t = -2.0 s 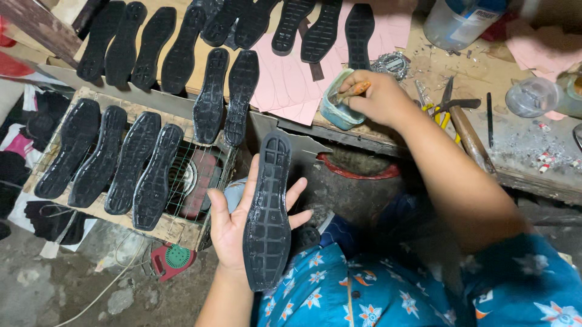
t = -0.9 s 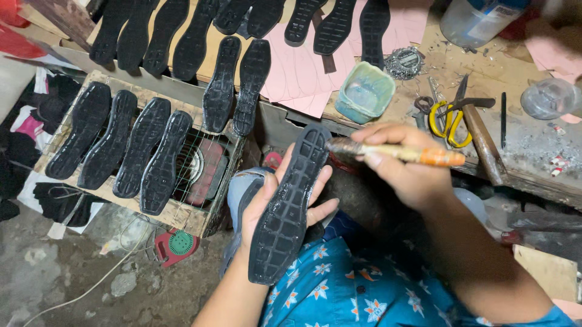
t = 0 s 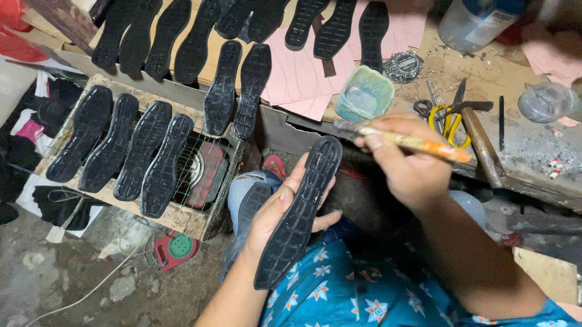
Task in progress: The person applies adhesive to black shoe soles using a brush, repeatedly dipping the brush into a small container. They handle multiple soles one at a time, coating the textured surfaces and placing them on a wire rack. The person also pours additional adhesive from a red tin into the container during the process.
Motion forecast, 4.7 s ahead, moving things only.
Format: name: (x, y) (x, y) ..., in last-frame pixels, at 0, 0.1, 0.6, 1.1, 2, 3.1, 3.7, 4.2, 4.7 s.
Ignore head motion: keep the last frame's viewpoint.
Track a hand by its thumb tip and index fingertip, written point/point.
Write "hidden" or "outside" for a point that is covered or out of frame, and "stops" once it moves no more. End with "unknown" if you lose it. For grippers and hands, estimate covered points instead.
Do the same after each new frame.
black shoe sole: (298, 214) (292, 211) (312, 163) (327, 140) (300, 169) (303, 219) (311, 211) (314, 211) (308, 214)
orange-handled brush: (402, 142) (427, 107) (416, 105) (430, 91) (386, 83) (408, 174) (400, 176) (408, 164) (404, 174)
left hand: (284, 191)/(314, 157) (274, 181)/(310, 159) (294, 130)/(323, 114) (312, 109)/(327, 91) (280, 139)/(307, 122) (290, 200)/(312, 157) (302, 207)/(311, 157) (306, 209)/(321, 163) (300, 201)/(315, 157)
right hand: (377, 137)/(379, 128) (409, 104)/(412, 96) (429, 86)/(403, 106) (421, 92)/(417, 89) (376, 86)/(380, 82) (384, 173)/(393, 162) (376, 178)/(390, 171) (386, 164)/(402, 157) (381, 176)/(398, 163)

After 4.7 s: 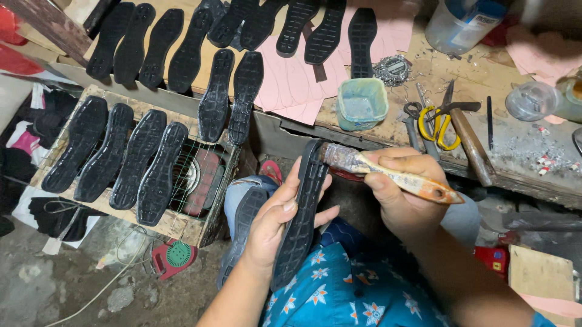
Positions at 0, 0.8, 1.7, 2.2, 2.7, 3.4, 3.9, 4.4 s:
black shoe sole: (299, 216) (286, 215) (292, 213) (295, 210) (289, 181) (288, 163) (272, 143) (254, 138)
orange-handled brush: (391, 174) (401, 159) (371, 160) (362, 166) (345, 191) (323, 219) (309, 245) (328, 242)
left hand: (291, 204)/(306, 161) (270, 197)/(293, 156) (279, 184)/(309, 152) (253, 171)/(309, 154) (233, 163)/(291, 143) (228, 148)/(291, 123) (204, 136)/(271, 100) (186, 134)/(251, 96)
right hand: (369, 177)/(385, 163) (377, 153)/(392, 147) (347, 171)/(352, 160) (345, 169)/(350, 158) (328, 197)/(334, 184) (305, 230)/(298, 216) (308, 251)/(296, 243) (316, 250)/(310, 238)

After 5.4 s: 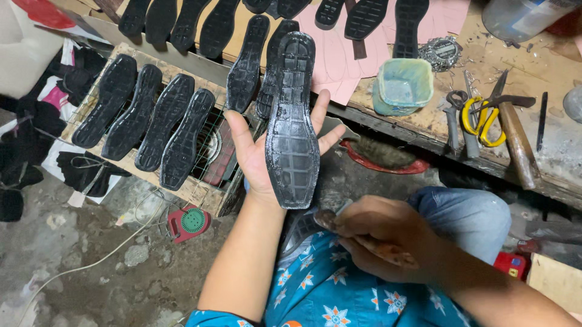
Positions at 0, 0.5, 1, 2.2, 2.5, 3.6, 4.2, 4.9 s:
black shoe sole: (293, 122) (315, 152) (307, 176) (300, 139) (295, 139) (314, 106) (306, 90) (286, 76)
orange-handled brush: (364, 239) (406, 155) (444, 114) (332, 207) (319, 222) (357, 160) (366, 172) (410, 169)
left hand: (223, 116)/(297, 80) (251, 145)/(325, 103) (249, 172)/(321, 133) (230, 126)/(286, 87) (228, 126)/(276, 87) (277, 70)/(320, 68) (301, 116)/(300, 102) (290, 140)/(286, 134)
right hand: (345, 241)/(344, 228) (378, 156)/(387, 141) (418, 115)/(429, 104) (343, 226)/(327, 216) (343, 242)/(320, 234) (349, 162)/(335, 133) (358, 172)/(347, 149) (422, 162)/(410, 148)

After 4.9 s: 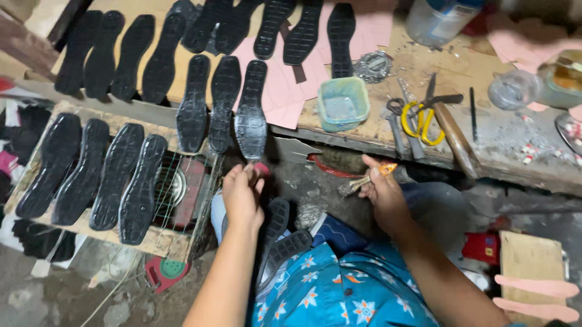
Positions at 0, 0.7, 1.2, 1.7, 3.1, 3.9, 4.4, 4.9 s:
orange-handled brush: (367, 179) (394, 109) (387, 111) stops
left hand: (247, 172)/(242, 166) (286, 212)/(278, 197) (310, 233)/(302, 210) (303, 223)/(296, 204) outside/(198, 324) outside outside outside
right hand: (375, 171)/(364, 159) (422, 113)/(415, 110) (438, 176)/(441, 167) (376, 213)/(386, 199) (246, 306)/(220, 276) outside/(206, 310) outside/(213, 305) (239, 317)/(218, 277)

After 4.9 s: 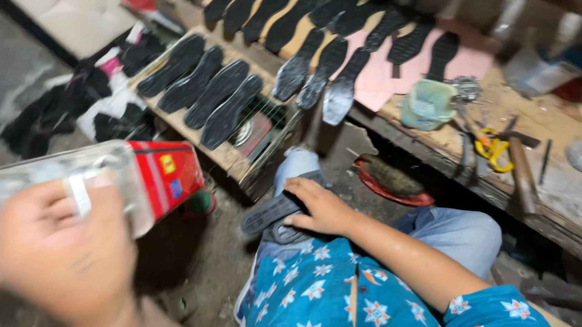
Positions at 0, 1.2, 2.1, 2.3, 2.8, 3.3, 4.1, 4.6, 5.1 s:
red adhesive tin: (118, 186) (576, 132) outside outside (574, 51) (550, 44) outside outside outside
small round tin cap: hidden (488, 96) (363, 92) (360, 130) (348, 155) (347, 150) (367, 115) (406, 79) (466, 41)
left hand: (102, 188)/(88, 194) (488, 104)/(491, 96) (353, 85)/(361, 88) (352, 122)/(358, 125) (340, 147)/(346, 151) (338, 143)/(343, 147) (359, 109)/(364, 113) (401, 78)/(402, 84) (452, 45)/(457, 43)
right hand: (286, 224)/(282, 185) (520, 215)/outside outside outside (581, 102)/(575, 21) (560, 98)/(545, 16) (547, 97)/(539, 16) (544, 100)/(551, 19) (568, 121)/outside

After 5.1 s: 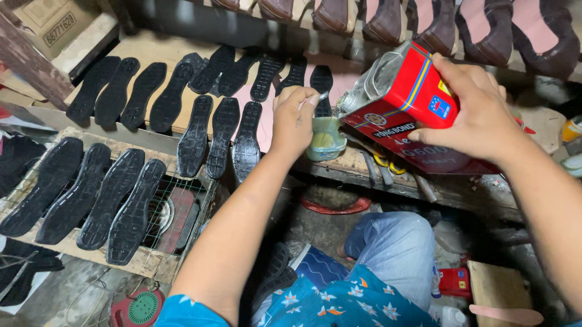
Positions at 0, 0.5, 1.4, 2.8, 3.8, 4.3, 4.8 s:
red adhesive tin: (418, 114) (425, 124) (460, 131) (416, 145) (235, 216) outside outside
small round tin cap: (322, 97) (337, 108) (336, 90) (358, 92) hidden hidden hidden
left hand: (314, 100)/(317, 98) (336, 112)/(338, 109) (327, 93)/(326, 99) (356, 94)/(356, 95) unknown
right hand: (419, 142)/(438, 58) (424, 153)/(446, 74) (470, 157)/(544, 88) (424, 173)/(476, 105) (252, 237)/(271, 159) (236, 276)/(226, 246) (243, 273)/(233, 247)

